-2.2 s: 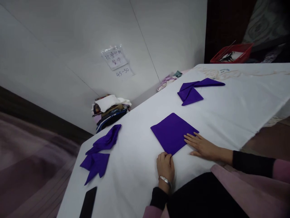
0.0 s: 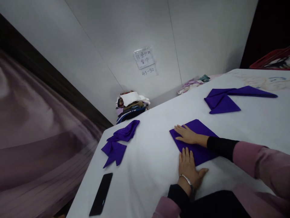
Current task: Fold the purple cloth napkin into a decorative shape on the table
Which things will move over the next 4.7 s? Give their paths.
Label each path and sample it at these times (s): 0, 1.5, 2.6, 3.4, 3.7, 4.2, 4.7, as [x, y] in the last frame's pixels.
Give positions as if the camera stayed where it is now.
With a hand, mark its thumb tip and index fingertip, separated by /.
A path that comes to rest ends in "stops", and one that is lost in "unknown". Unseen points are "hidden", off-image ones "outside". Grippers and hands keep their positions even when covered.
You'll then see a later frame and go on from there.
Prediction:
left hand: [207, 170]/[191, 151] [207, 169]/[193, 151] [184, 137]/[177, 130] [184, 136]/[176, 130] [183, 136]/[176, 130] [188, 138]/[179, 131] [201, 156]/[188, 143]
right hand: [176, 139]/[173, 130] [197, 120]/[197, 121] [190, 133]/[191, 124] [193, 130]/[194, 122] [199, 136]/[198, 125] [199, 148]/[195, 135] [199, 148]/[196, 135]

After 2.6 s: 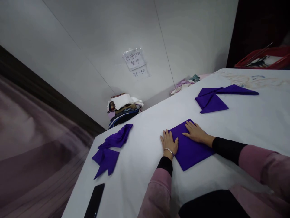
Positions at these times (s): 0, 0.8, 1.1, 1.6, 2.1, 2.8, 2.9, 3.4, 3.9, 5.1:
left hand: [177, 138]/[171, 132] [177, 138]/[170, 132] [177, 137]/[170, 132] [181, 139]/[173, 133] [194, 157]/[181, 144] [203, 178]/[188, 158] stops
right hand: [183, 134]/[184, 124] [186, 130]/[186, 122] [191, 136]/[190, 125] [192, 148]/[188, 135] [192, 148]/[189, 135] [191, 148]/[187, 135] [187, 151]/[181, 139] [173, 154]/[167, 145] [165, 143]/[161, 136] [164, 147]/[160, 137]

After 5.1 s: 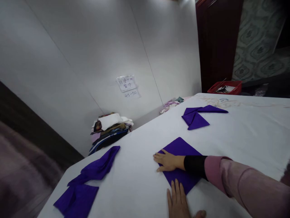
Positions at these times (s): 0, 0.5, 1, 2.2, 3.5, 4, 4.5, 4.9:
square folded purple napkin: [182, 161] [182, 161] [182, 161] [173, 175] [179, 179] [182, 182] [188, 181] [187, 181]
left hand: [194, 207]/[181, 184] [190, 202]/[180, 182] [192, 203]/[181, 183] [158, 186]/[157, 177] [195, 212]/[190, 192] outside/[195, 200] outside/[182, 197] [184, 208]/[169, 190]
right hand: [157, 173]/[152, 160] [162, 182]/[155, 167] [160, 154]/[158, 147] [188, 161]/[186, 158] [205, 178]/[191, 160] [209, 187]/[204, 185] [210, 180]/[205, 179] [172, 202]/[160, 191]

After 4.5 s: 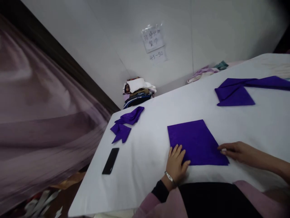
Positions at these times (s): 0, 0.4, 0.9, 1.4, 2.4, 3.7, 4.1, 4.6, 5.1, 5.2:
left hand: [189, 162]/[187, 150] [186, 156]/[177, 143] [186, 158]/[177, 143] [186, 156]/[176, 144] [178, 132]/[173, 125] [178, 132]/[172, 125] [186, 156]/[176, 144] [186, 178]/[175, 159] [176, 162]/[176, 154] [178, 160]/[177, 152]
right hand: [218, 149]/[213, 147] [177, 150]/[170, 141] [171, 141]/[165, 134] [166, 137]/[162, 128] [184, 133]/[183, 123] [189, 130]/[186, 120] [172, 140]/[168, 132] [173, 140]/[168, 131] [171, 136]/[166, 131] [171, 138]/[165, 134]

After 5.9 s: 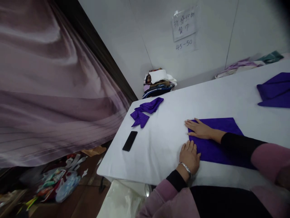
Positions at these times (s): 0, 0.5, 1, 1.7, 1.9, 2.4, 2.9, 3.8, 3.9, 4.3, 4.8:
square folded purple napkin: [219, 142] [219, 142] [219, 142] [219, 142] [218, 141] [199, 127] [209, 130] [215, 136] stops
left hand: [200, 154]/[196, 144] [186, 129]/[189, 125] [193, 127]/[192, 121] [189, 124]/[185, 119] [189, 121]/[185, 117] [187, 104]/[184, 100] [172, 124]/[172, 122] [183, 126]/[184, 126] stops
right hand: [188, 135]/[183, 126] [191, 143]/[184, 133] [195, 159]/[186, 142] [262, 147]/[250, 140] [242, 125]/[235, 119] [223, 120]/[218, 114] [237, 129]/[230, 124] [190, 124]/[187, 125] [190, 125]/[188, 126] [187, 126]/[186, 127] [185, 126]/[183, 124]

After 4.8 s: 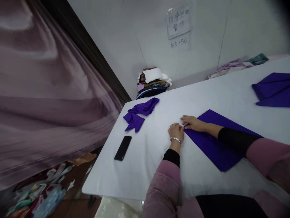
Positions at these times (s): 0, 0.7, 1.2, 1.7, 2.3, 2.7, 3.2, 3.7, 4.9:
left hand: [183, 128]/[183, 128] [181, 128]/[183, 129] [181, 128]/[182, 127] [183, 128]/[187, 127] [189, 122]/[186, 125] [187, 124]/[187, 128] [196, 120]/[198, 112] [213, 117]/[210, 111] [207, 116]/[206, 108]
right hand: [184, 128]/[182, 126] [208, 109]/[211, 109] [208, 110]/[210, 108] [207, 111]/[206, 113] [206, 112]/[207, 111] [210, 111]/[208, 109] [210, 116]/[206, 111] [210, 119]/[205, 112] [273, 163]/[264, 144]

